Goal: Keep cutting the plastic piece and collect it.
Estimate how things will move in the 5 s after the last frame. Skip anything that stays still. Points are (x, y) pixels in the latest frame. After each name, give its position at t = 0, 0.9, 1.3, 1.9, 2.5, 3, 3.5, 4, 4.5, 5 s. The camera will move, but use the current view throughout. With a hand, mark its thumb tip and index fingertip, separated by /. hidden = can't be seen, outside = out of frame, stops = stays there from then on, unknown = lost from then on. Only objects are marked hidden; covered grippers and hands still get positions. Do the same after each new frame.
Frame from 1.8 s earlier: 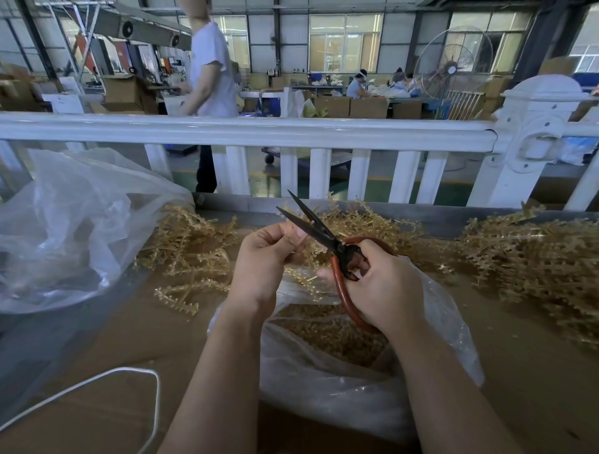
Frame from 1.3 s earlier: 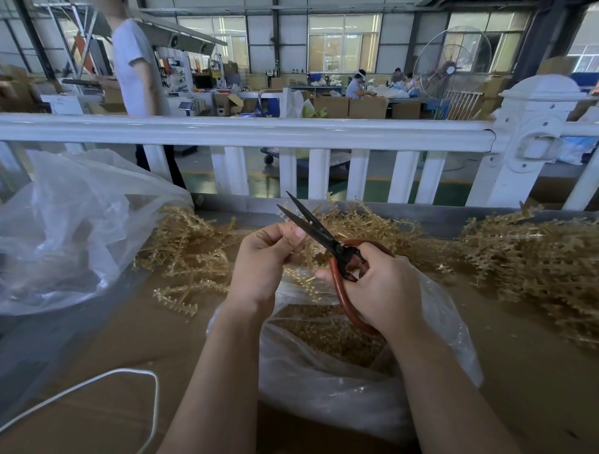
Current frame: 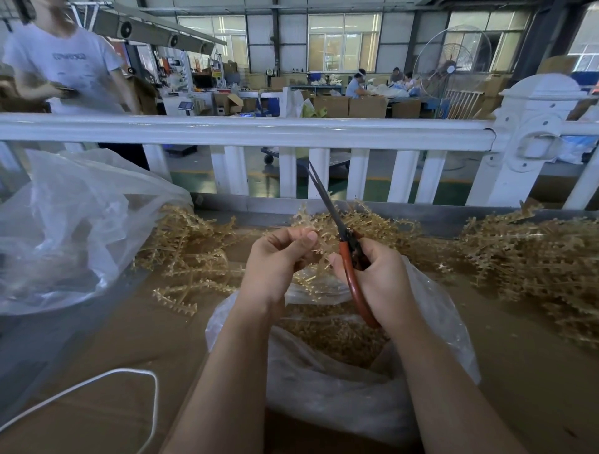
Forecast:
red-handled scissors: (348, 242) (338, 249) (341, 248) (339, 250) (339, 250) (341, 249) (338, 251) (337, 250) (339, 250) (351, 243)
left hand: (315, 235)/(319, 238) (302, 235)/(310, 234) (306, 234)/(311, 235) (294, 226)/(308, 227) (303, 235)/(305, 233) (304, 232)/(306, 231) (293, 224)/(302, 228) (295, 233)/(308, 237) (300, 230)/(311, 240) (291, 221)/(299, 218)
right hand: (325, 256)/(336, 261) (317, 269)/(345, 263) (318, 265)/(348, 264) (318, 265)/(348, 267) (318, 264)/(341, 257) (318, 264)/(346, 263) (317, 267)/(341, 258) (318, 265)/(340, 257) (319, 267)/(343, 261) (324, 252)/(341, 267)

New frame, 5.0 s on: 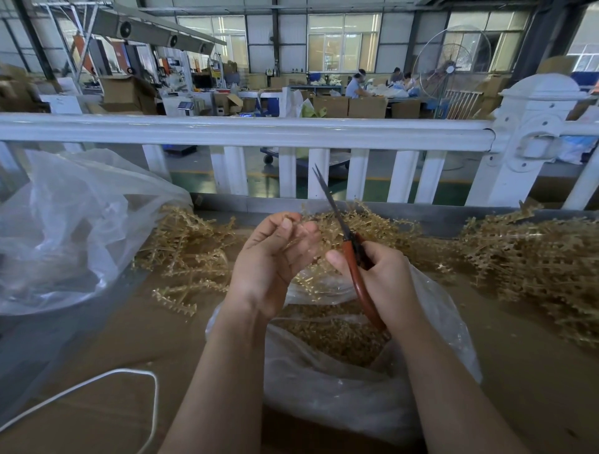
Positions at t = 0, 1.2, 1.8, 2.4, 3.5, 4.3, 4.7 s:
red-handled scissors: (351, 243) (375, 227) (362, 232) (338, 250) stops
gold plastic sprig: (316, 255) (332, 254) (309, 245) (303, 247) (303, 249) (305, 253) (305, 253)
left hand: (291, 221)/(299, 218) (331, 280)/(338, 281) (288, 215)/(297, 210) (300, 228)/(298, 211) (301, 231)/(300, 217) (305, 239)/(309, 230) (305, 241)/(307, 231)
right hand: (324, 252)/(341, 268) (345, 248)/(351, 246) (339, 246)/(342, 248) (312, 275)/(332, 262) (313, 274)/(337, 270) stops

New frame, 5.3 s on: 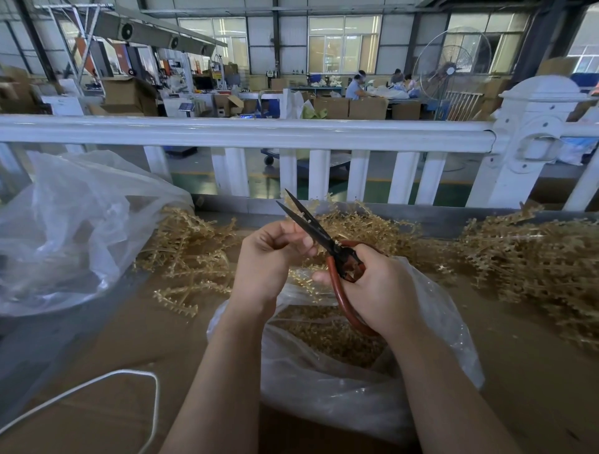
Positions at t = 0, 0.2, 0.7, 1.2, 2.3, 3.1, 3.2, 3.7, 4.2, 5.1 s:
red-handled scissors: (338, 252) (338, 252) (336, 254) (354, 237) (351, 239) (358, 236) (358, 235) (348, 241) (335, 254) (337, 254)
gold plastic sprig: (309, 256) (308, 257) (307, 259) (322, 256) (323, 256) (322, 258) (325, 259) (312, 255) (300, 257) (299, 258)
left hand: (309, 244)/(311, 242) (309, 245)/(310, 242) (308, 246)/(308, 238) (324, 256)/(312, 241) (320, 238)/(324, 242) (329, 249)/(315, 235) (337, 253)/(328, 248) (313, 235)/(314, 235) (297, 235)/(306, 236) (301, 232)/(305, 242)
right hand: (312, 273)/(336, 265) (311, 275)/(335, 269) (314, 275)/(333, 271) (330, 248)/(340, 262) (329, 254)/(333, 256) (335, 251)/(339, 254) (333, 251)/(339, 254) (322, 257)/(335, 257) (310, 280)/(332, 262) (313, 277)/(336, 271)

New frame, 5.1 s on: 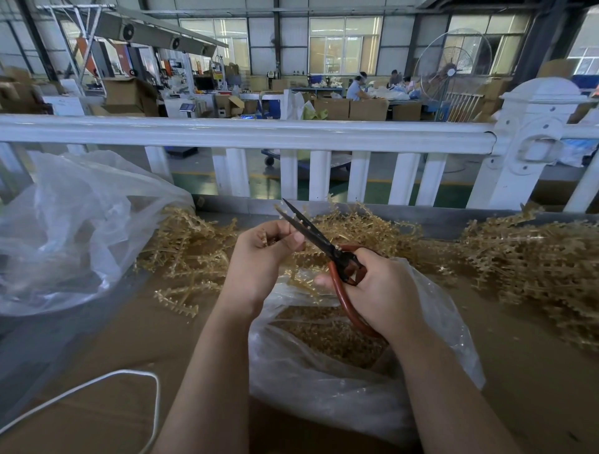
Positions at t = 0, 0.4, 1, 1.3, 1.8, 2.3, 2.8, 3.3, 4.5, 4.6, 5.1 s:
left hand: (302, 233)/(306, 243) (306, 243)/(308, 245) (299, 236)/(306, 240) (301, 235)/(307, 241) (295, 244)/(304, 242) (298, 247)/(306, 248) (303, 251)/(312, 249) (298, 232)/(305, 240) (305, 236)/(316, 239) stops

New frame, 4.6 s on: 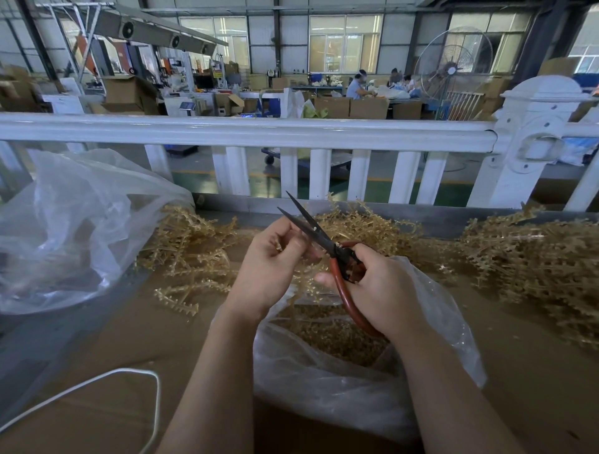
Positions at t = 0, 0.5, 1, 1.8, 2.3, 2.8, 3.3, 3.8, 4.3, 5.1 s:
red-handled scissors: (339, 252) (339, 252) (348, 244) (379, 226) (387, 225) (379, 226) (338, 249) stops
gold plastic sprig: (306, 265) (307, 263) (311, 263) (330, 256) (332, 254) (321, 250) (295, 244) (295, 248) (300, 247) (303, 243)
left hand: (306, 233)/(317, 237) (305, 232)/(318, 236) (297, 232)/(305, 242) (328, 265)/(317, 249) (331, 261)/(323, 251) (324, 243)/(320, 241) (299, 228)/(299, 226) (298, 236)/(297, 236) (300, 234)/(299, 236) (308, 242)/(304, 226)
right hand: (318, 276)/(338, 267) (314, 275)/(331, 264) (323, 260)/(338, 265) (349, 240)/(347, 255) (358, 236)/(351, 252) (352, 236)/(347, 245) (314, 269)/(337, 256) (312, 273)/(338, 263) (311, 270)/(341, 266) (316, 268)/(336, 266)

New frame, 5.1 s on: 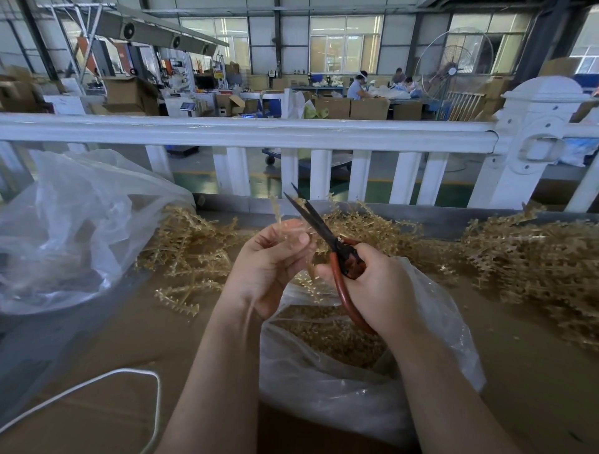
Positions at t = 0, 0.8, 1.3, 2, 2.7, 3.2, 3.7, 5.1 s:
red-handled scissors: (339, 249) (338, 249) (339, 250) (337, 253) (340, 249) (340, 250) (339, 253) (377, 226)
gold plastic sprig: (304, 243) (286, 230) (287, 232) (286, 231) (292, 243) (293, 245) (292, 246) (332, 244)
left hand: (310, 242)/(305, 226) (294, 222)/(284, 219) (294, 223)/(285, 220) (294, 221)/(280, 221) (304, 237)/(298, 231) (300, 237)/(295, 230) (300, 233)/(292, 226) (304, 238)/(326, 233)
right hand: (317, 268)/(338, 266) (316, 271)/(339, 260) (318, 265)/(343, 262) (313, 271)/(336, 268) (318, 269)/(342, 260) (318, 267)/(341, 257) (316, 270)/(343, 267) (349, 240)/(352, 250)

